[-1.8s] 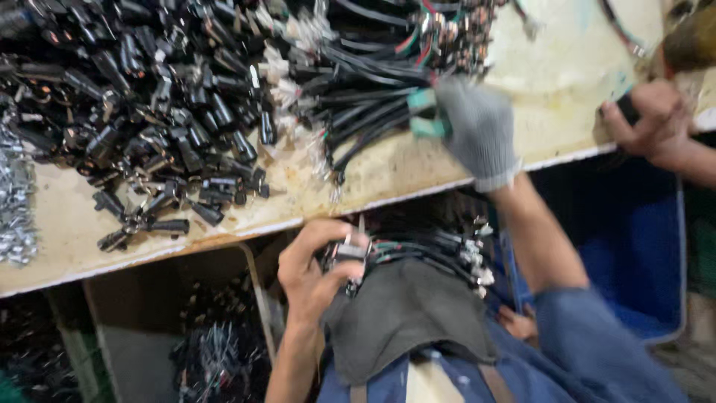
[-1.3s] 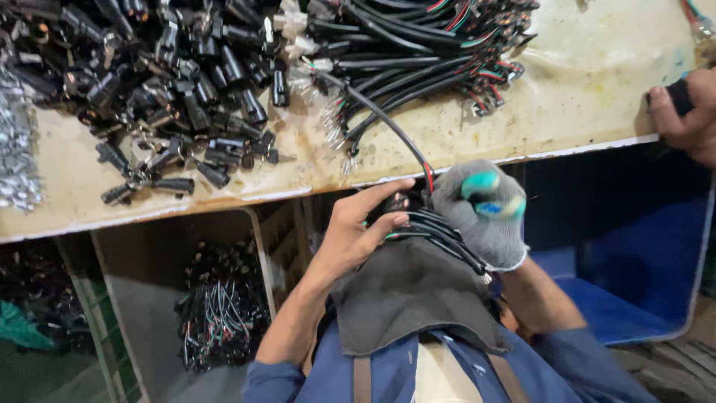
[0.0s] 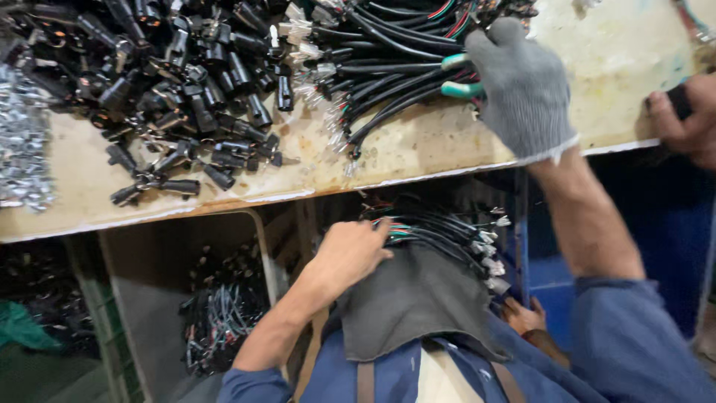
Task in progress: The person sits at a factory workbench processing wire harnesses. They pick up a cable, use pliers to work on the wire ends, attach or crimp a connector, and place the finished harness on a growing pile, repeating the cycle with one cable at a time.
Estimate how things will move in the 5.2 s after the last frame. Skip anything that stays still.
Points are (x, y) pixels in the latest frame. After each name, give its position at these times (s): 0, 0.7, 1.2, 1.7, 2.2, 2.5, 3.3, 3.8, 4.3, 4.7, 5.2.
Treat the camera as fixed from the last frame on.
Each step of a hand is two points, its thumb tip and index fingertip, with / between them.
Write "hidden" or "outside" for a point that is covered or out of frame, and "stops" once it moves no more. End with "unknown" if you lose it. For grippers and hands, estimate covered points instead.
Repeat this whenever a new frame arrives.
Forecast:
teal-handled pliers: (465, 77) (452, 151) (428, 234) (524, 251) (557, 208) (540, 184) (412, 164) (451, 173) (473, 138) (478, 145) (484, 138)
black wire harness: hidden (379, 137) (343, 183) (355, 199) (359, 202) (368, 200) hidden hidden hidden hidden hidden
black key switch barrel: hidden (302, 161) (389, 216) (399, 236) (398, 236) (411, 241) hidden hidden hidden hidden hidden
black wire harness: hidden hidden hidden hidden hidden hidden (374, 132) (374, 136) (394, 128) (388, 131) (408, 128)
black wire harness: hidden hidden hidden hidden hidden hidden (407, 78) (406, 93) (407, 95) (405, 107) (405, 107)
left hand: (392, 251)/(395, 215) (324, 172)/(302, 146) (411, 222)/(409, 199) (424, 246)/(423, 216) (418, 244)/(420, 218) (425, 257)/(429, 206) (234, 137)/(183, 114) (227, 144)/(201, 131) (444, 185)/(448, 167) (441, 172)/(452, 142) (441, 171)/(451, 137)
right hand: (483, 68)/(480, 52) (453, 154)/(455, 135) (417, 220)/(419, 212) (477, 243)/(479, 240) (514, 220)/(500, 202) (467, 197)/(463, 170) (428, 154)/(423, 131) (452, 170)/(462, 154) (466, 146)/(470, 123) (483, 157)/(476, 123) (485, 142)/(484, 117)

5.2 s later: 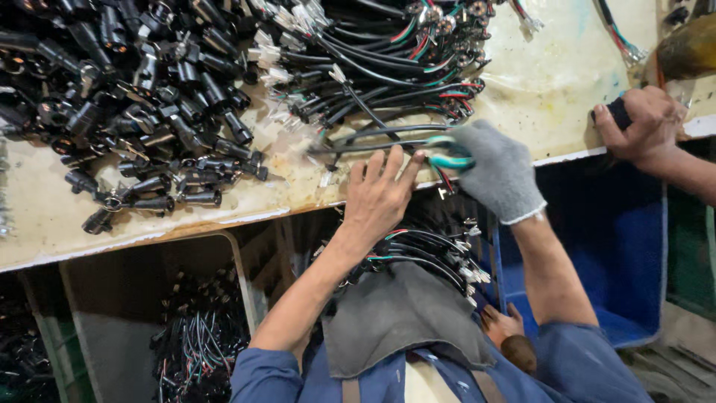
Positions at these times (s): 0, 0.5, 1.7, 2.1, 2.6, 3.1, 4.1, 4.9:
teal-handled pliers: (450, 152) (429, 152) (414, 259) (489, 214) (439, 210) (481, 182) (438, 154) (499, 208)
black wire harness: (378, 146) (365, 147) (347, 159) (325, 176) (323, 173) (329, 189) hidden hidden
black key switch barrel: hidden hidden (376, 232) (375, 232) (371, 233) (369, 247) hidden hidden
black wire harness: (397, 129) (397, 129) (397, 129) (397, 129) (397, 129) (397, 129) (378, 139) (314, 199)
black key switch barrel: hidden hidden (239, 127) (239, 127) (239, 127) (239, 127) (233, 133) (366, 239)
left hand: (412, 185)/(419, 153) (256, 174)/(258, 153) (389, 243)/(391, 213) (396, 242)/(385, 213) (390, 243)/(383, 213) (387, 260)/(378, 214) (247, 159)/(244, 135) (375, 237)/(386, 226)
right hand: (451, 156)/(448, 133) (438, 156)/(444, 141) (399, 241)/(398, 231) (427, 207)/(432, 195) (413, 208)/(415, 196) (449, 196)/(449, 195) (441, 153)/(446, 140) (443, 210)/(435, 217)

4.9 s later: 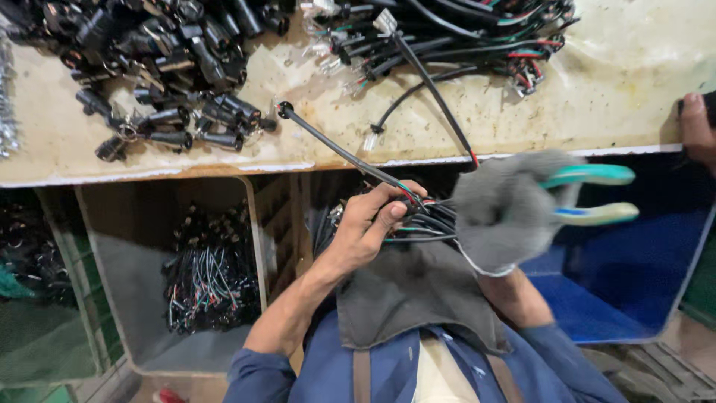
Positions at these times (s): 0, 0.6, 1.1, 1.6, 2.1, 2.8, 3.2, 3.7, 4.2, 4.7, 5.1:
teal-handled pliers: (559, 198) (445, 148) (448, 98) (454, 119) (475, 119) (493, 223) (463, 195) (516, 135) (493, 146) (469, 122) (509, 113)
black wire harness: (349, 157) (451, 247) hidden hidden hidden hidden hidden hidden hidden hidden hidden
black key switch barrel: (394, 206) (379, 215) hidden hidden hidden hidden hidden hidden hidden hidden hidden
black wire harness: (433, 92) (426, 71) (387, 57) (398, 67) (407, 67) (383, 115) (372, 112) (375, 129) hidden hidden hidden
black key switch barrel: hidden hidden hidden hidden hidden (398, 193) (401, 199) (398, 212) hidden hidden hidden
black wire harness: (420, 87) (420, 87) (420, 87) (420, 87) (420, 87) (420, 87) (420, 87) (420, 87) (447, 89) (424, 91) (435, 76)
black key switch barrel: hidden hidden hidden hidden hidden (257, 84) (257, 84) (257, 84) (257, 84) (281, 95) (407, 212)
left hand: (404, 205)/(417, 194) (387, 243)/(404, 204) (253, 126)/(239, 91) (226, 126)/(210, 97) (245, 113)/(247, 102) (408, 202)/(415, 182) (414, 201)/(419, 183) (416, 226)/(411, 169) (296, 140)/(288, 104) (302, 106)/(286, 84) (399, 197)/(419, 202)
right hand: (492, 191)/(478, 196) (449, 140)/(449, 112) (457, 83)/(459, 47) (470, 125)/(476, 107) (479, 118)/(489, 105) (435, 198)/(443, 193) (438, 197)/(440, 194) (470, 164)/(474, 162) (493, 132)/(510, 123) (489, 134)/(495, 109) (500, 110)/(520, 101)

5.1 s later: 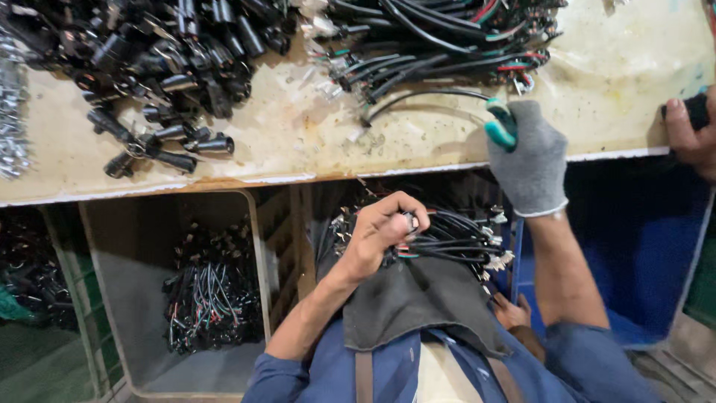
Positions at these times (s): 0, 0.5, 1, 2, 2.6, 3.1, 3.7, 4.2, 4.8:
teal-handled pliers: (500, 125) (494, 129) (422, 253) (531, 162) (520, 136) (486, 154) (504, 148) (446, 237) (498, 208)
black wire harness: (427, 93) (428, 91) (367, 164) (375, 169) hidden hidden hidden hidden hidden
black wire harness: hidden hidden hidden hidden (435, 91) (410, 115) (417, 121) (393, 152) (399, 147)
black key switch barrel: hidden hidden hidden hidden hidden hidden (339, 173) (404, 213) (413, 215)
left hand: (396, 208)/(416, 213) (399, 202)/(405, 208) (412, 219)/(420, 197) (420, 241)/(414, 196) (232, 153)/(168, 115) (288, 136)/(261, 109) (333, 178)/(339, 141) (418, 228)/(421, 196) (425, 230)/(428, 196)
right hand: (491, 123)/(510, 114) (488, 129)/(507, 119) (422, 234)/(421, 220) (469, 187)/(471, 177) (499, 105)/(511, 94) (489, 160)/(495, 134) (497, 150)/(514, 140) (438, 227)/(440, 209) (460, 206)/(467, 192)

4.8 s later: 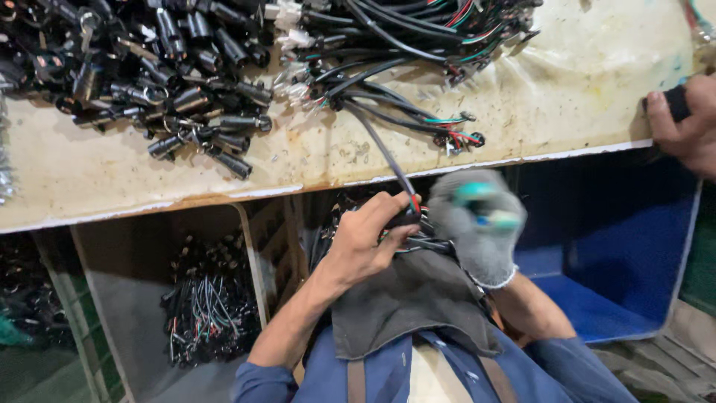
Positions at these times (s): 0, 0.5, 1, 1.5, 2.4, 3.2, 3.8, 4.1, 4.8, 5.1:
teal-handled pliers: (483, 207) (542, 183) (512, 188) (389, 108) (398, 179) (442, 195) (495, 138) (485, 118) (431, 159) (431, 158)
black wire harness: (383, 151) (371, 163) (379, 157) (398, 160) hidden hidden hidden hidden hidden hidden
black key switch barrel: (401, 218) (393, 236) (383, 233) (458, 278) hidden hidden hidden hidden hidden hidden
black wire harness: hidden hidden hidden hidden (380, 108) (343, 138) (345, 161) (434, 249) hidden hidden
black key switch barrel: hidden hidden hidden hidden hidden (383, 210) (386, 223) (371, 257) (385, 256) (385, 256)
black key switch barrel: (233, 163) (233, 163) (233, 163) (233, 163) (233, 163) (233, 163) (233, 163) (233, 163) (265, 155) (287, 178)
left hand: (413, 232)/(414, 199) (408, 250)/(414, 218) (400, 248)/(397, 213) (435, 280)/(454, 210) (257, 95)/(261, 70) (400, 214)/(399, 190) (407, 232)/(391, 170) (381, 264)/(395, 226) (271, 178)/(264, 143) (302, 190)/(294, 161)
right hand: (446, 207)/(452, 192) (473, 199)/(470, 189) (451, 195)/(449, 193) (375, 129)/(375, 117) (404, 178)/(407, 169) (413, 193)/(419, 191) (461, 163)/(466, 162) (468, 115)/(469, 92) (440, 167)/(436, 145) (446, 164)/(436, 143)

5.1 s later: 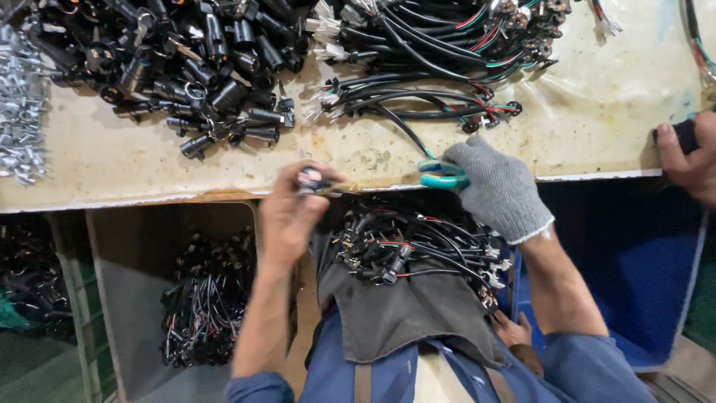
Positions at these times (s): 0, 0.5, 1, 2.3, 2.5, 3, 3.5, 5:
teal-handled pliers: (445, 175) (437, 169) (456, 203) (498, 99) (483, 167) (469, 164) (470, 172) (439, 148)
black wire harness: (403, 127) (412, 125) (393, 151) (449, 261) hidden hidden hidden hidden
black key switch barrel: (312, 180) (393, 209) (400, 224) (391, 249) hidden hidden hidden hidden
black wire harness: hidden hidden hidden (423, 120) (405, 154) (402, 152) (402, 153) (444, 281)
black key switch barrel: hidden hidden hidden hidden hidden (276, 118) (374, 215) (377, 268)
black wire harness: hidden hidden hidden hidden (396, 104) (396, 104) (396, 104) (363, 110)
left hand: (323, 194)/(317, 166) (397, 228)/(401, 202) (414, 237)/(415, 203) (383, 257)/(386, 238) (297, 159)/(303, 137) (270, 120)/(265, 118) (390, 234)/(387, 201) (388, 251)/(405, 216)
right hand: (459, 182)/(451, 161) (448, 175)/(451, 152) (419, 210)/(420, 199) (501, 112)/(513, 89) (478, 149)/(482, 139) (463, 172)/(470, 134) (468, 171)/(481, 149) (452, 148)/(445, 133)

